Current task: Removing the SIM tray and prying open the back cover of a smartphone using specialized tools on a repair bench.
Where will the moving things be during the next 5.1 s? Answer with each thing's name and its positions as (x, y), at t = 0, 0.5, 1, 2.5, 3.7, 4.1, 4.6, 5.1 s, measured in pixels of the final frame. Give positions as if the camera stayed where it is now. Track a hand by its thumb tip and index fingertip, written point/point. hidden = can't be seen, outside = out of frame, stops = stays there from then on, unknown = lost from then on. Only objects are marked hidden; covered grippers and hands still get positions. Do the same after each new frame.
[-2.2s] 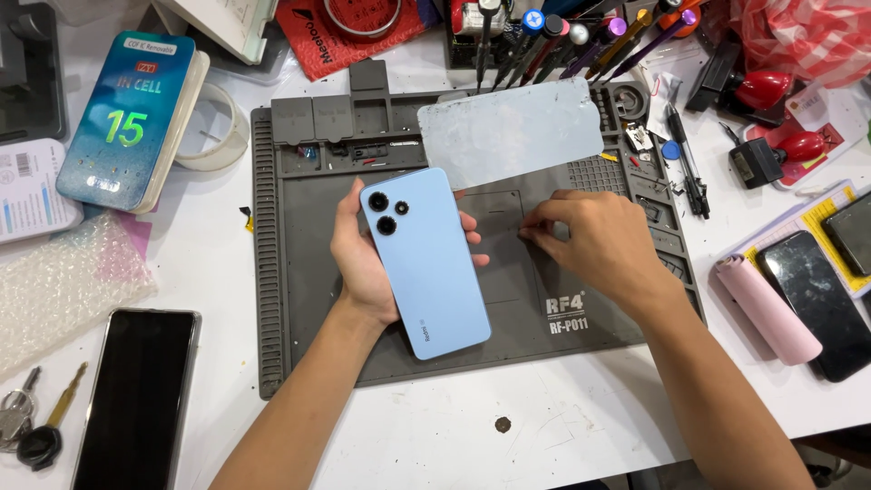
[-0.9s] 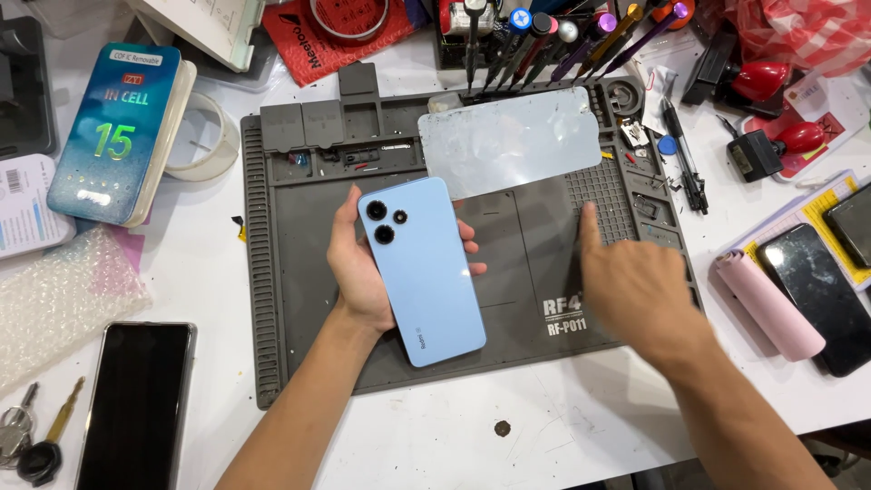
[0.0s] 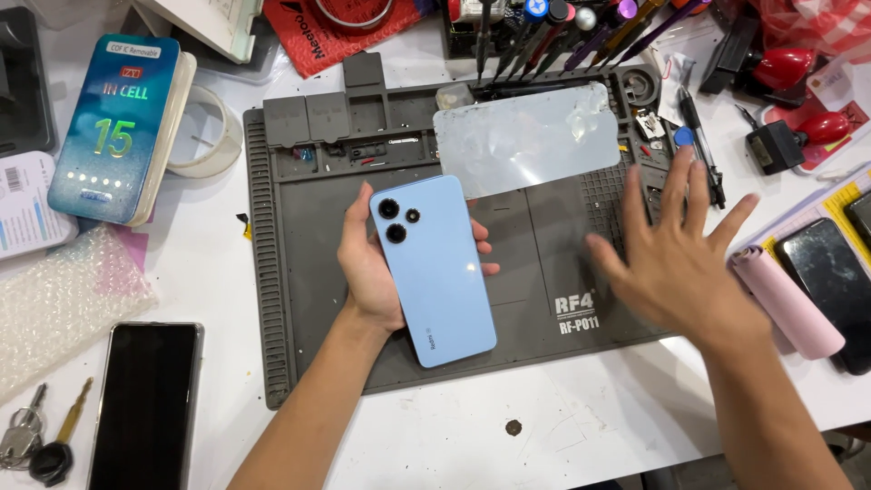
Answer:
light blue smartphone: (434, 271) (436, 272) (439, 276) (440, 296) stops
thin metal pry sheet: (525, 139) (525, 139) (539, 157) (559, 249) (571, 263) (569, 263) (565, 253) (568, 255)
left hand: (370, 186)/(470, 205) (373, 190)/(469, 205) (381, 187)/(479, 217) (423, 178)/(500, 261) (435, 181)/(507, 266) (433, 183)/(507, 265) (431, 179)/(507, 263) (438, 183)/(508, 267)
right hand: (589, 230)/(635, 159) (584, 252)/(613, 178) (627, 209)/(638, 154) (544, 188)/(525, 163) (507, 228)/(496, 213) (506, 231)/(496, 212) (506, 245)/(506, 180) (519, 226)/(509, 179)

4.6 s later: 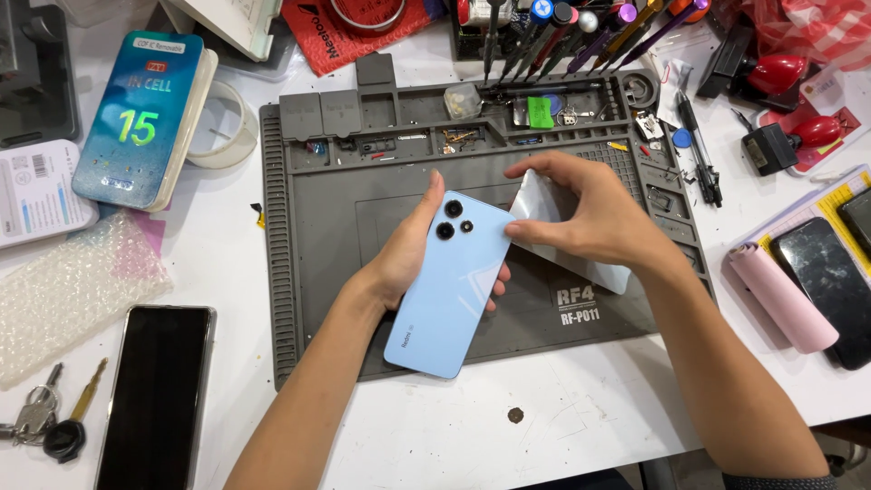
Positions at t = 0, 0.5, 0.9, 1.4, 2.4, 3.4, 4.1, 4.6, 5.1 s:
thin metal pry sheet: (566, 237) (571, 240) (582, 244) (567, 243) (562, 240) (555, 238) (549, 236) (542, 232) (538, 227)
left hand: (439, 172)/(510, 254) (445, 175)/(512, 257) (438, 172)/(507, 253) (443, 175)/(509, 256) (436, 174)/(503, 259) (447, 176)/(503, 272) stops
right hand: (510, 238)/(510, 176) (522, 220)/(512, 175) (582, 126)/(555, 156) (512, 224)/(510, 182) (511, 203)/(518, 202) (497, 198)/(503, 195) (491, 193)/(497, 192) (482, 189)/(488, 185) (478, 187)/(484, 185)

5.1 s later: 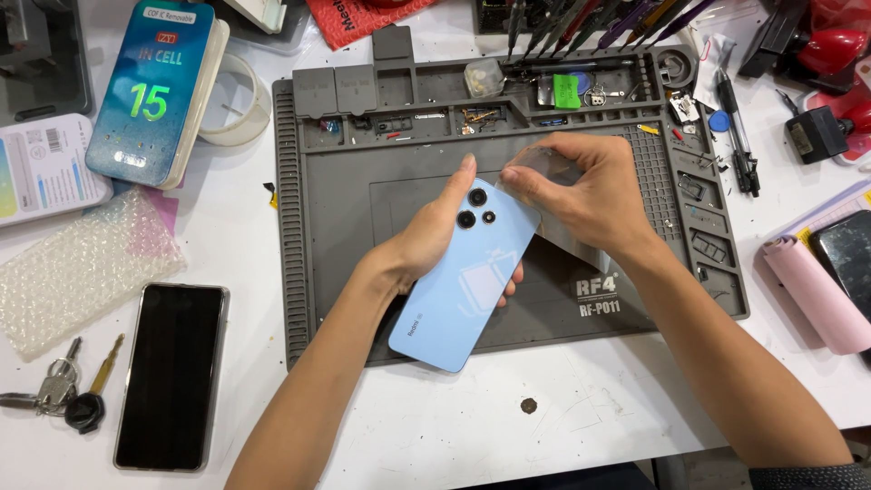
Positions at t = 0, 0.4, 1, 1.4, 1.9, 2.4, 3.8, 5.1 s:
light blue smartphone: (465, 275) (469, 269) (472, 237) (491, 218) (518, 215) (509, 208) (556, 218) (502, 250)
thin metal pry sheet: (563, 215) (573, 215) (596, 169) (613, 145) (642, 140) (638, 136) (647, 200) (599, 218)
left hand: (473, 152)/(519, 261) (474, 160)/(526, 252) (425, 170)/(520, 179) (438, 192)/(490, 141) (503, 150)/(498, 176) (279, 133)/outside (556, 226)/(554, 195) (533, 231)/(495, 211)
right hand: (500, 172)/(507, 169) (513, 173)/(526, 171) (515, 185)/(557, 151) (531, 156)/(583, 131) (567, 158)/(630, 129) (579, 166)/(600, 132) (587, 213)/(596, 212) (594, 241)/(606, 228)

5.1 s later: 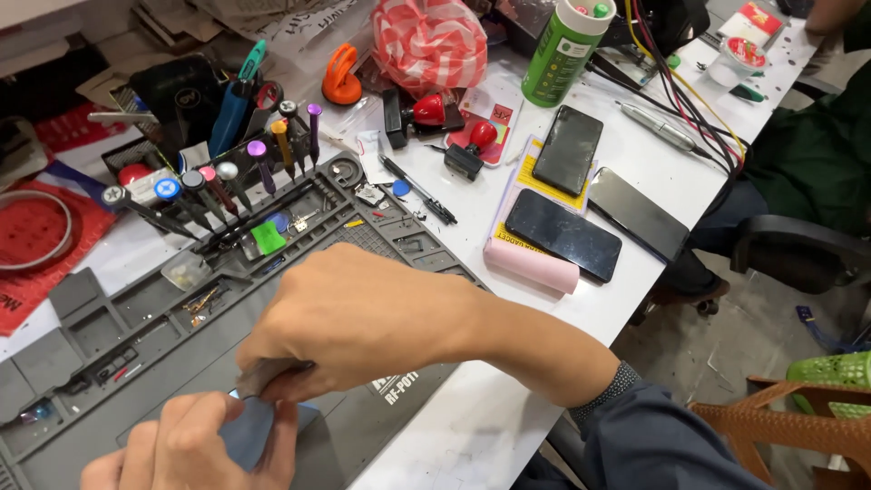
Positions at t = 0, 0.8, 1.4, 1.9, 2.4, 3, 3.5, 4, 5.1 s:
light blue smartphone: (249, 429) (248, 430) (256, 414) (255, 415) (262, 414) (259, 410) (257, 413) (248, 417) (235, 432)
thin metal pry sheet: (272, 373) (264, 381) (304, 355) (306, 365) (303, 373) (306, 374) (328, 386) (328, 384) (347, 349)
left hand: (273, 388)/(217, 404) (278, 396)/(215, 400) (295, 396)/(234, 397) (294, 391)/(230, 404) (279, 404)/(236, 411) (243, 416)/(233, 417) (253, 409)/(229, 415) (268, 422)/(211, 413) (252, 458)/(157, 433)
right hand: (280, 393)/(284, 375) (291, 381)/(296, 364) (298, 365)/(322, 365) (301, 381)/(327, 367) (298, 392)/(337, 369) (305, 387)/(340, 370) (334, 393)/(353, 367) (336, 393)/(344, 391) (327, 368)/(324, 359)

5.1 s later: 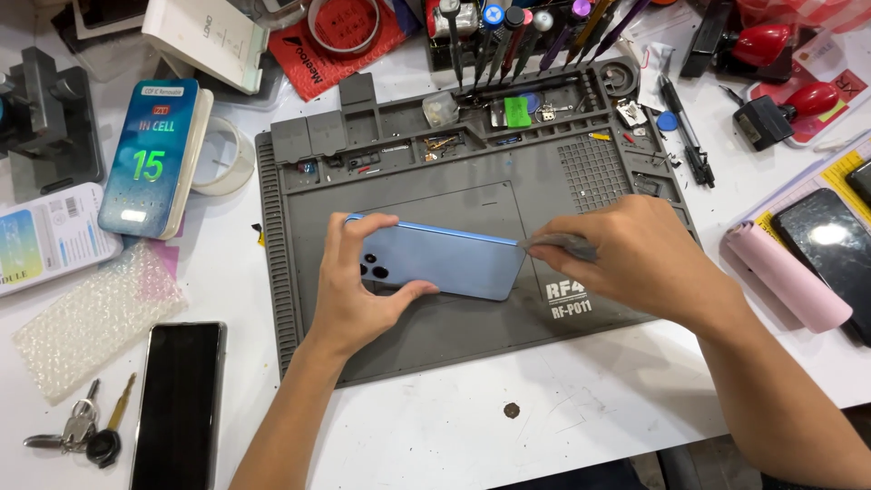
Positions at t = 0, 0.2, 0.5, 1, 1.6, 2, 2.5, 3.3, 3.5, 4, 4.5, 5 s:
light blue smartphone: (438, 259) (437, 259) (427, 252) (428, 249) (425, 250) (426, 253) (421, 256) (419, 259) (420, 258) (420, 258) (420, 258) (440, 244)
thin metal pry sheet: (565, 245) (567, 240) (557, 227) (546, 239) (539, 248) (546, 245) (541, 253) (537, 258) (536, 255) (525, 259) (513, 262) (582, 241)
left hand: (437, 287)/(393, 223) (436, 300)/(388, 224) (436, 277)/(373, 230) (434, 263)/(410, 230) (435, 255)/(432, 245) (465, 271)/(441, 243) (468, 251)/(462, 246) (461, 251)/(454, 256) (459, 250)/(453, 256) (463, 265)/(457, 261) (462, 256)/(448, 269) (467, 253)/(439, 248)
right hand: (538, 251)/(536, 243) (537, 251)/(531, 245) (526, 238)/(521, 226) (514, 235)/(521, 234) (543, 222)/(520, 230) (528, 234)/(524, 235) (527, 251)/(528, 247) (518, 265)/(541, 264) (516, 265)/(546, 263) (522, 268)/(536, 270) (529, 271)/(530, 261) (520, 240)/(562, 230)

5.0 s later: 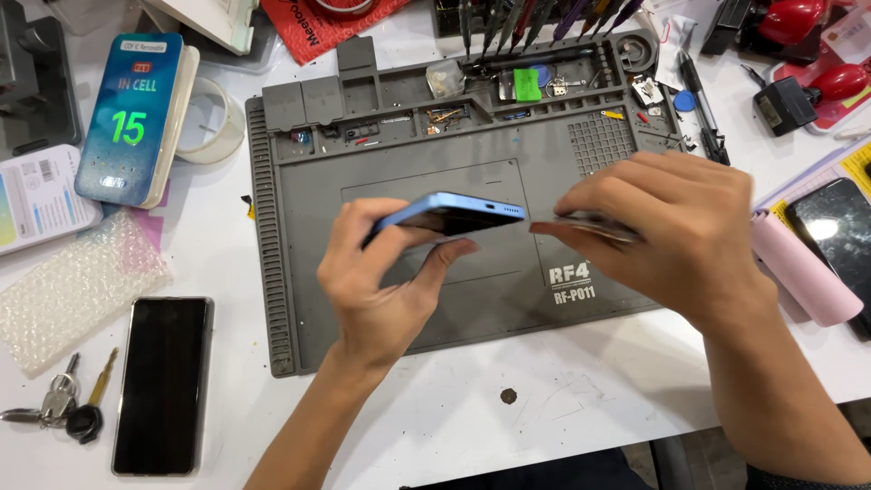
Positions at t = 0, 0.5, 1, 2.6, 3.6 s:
light blue smartphone: (442, 225) (461, 243) (487, 248) (453, 273) (490, 257)
thin metal pry sheet: (596, 226) (603, 242) (603, 252) (526, 133) hidden
left hand: (471, 235)/(442, 229) (493, 265)/(474, 240) (520, 266)/(508, 255) (490, 297)/(479, 281) (511, 289)/(499, 263)
right hand: (529, 223)/(574, 214) (538, 230)/(547, 220) (549, 239)/(570, 237) (584, 132)/(592, 122) unknown

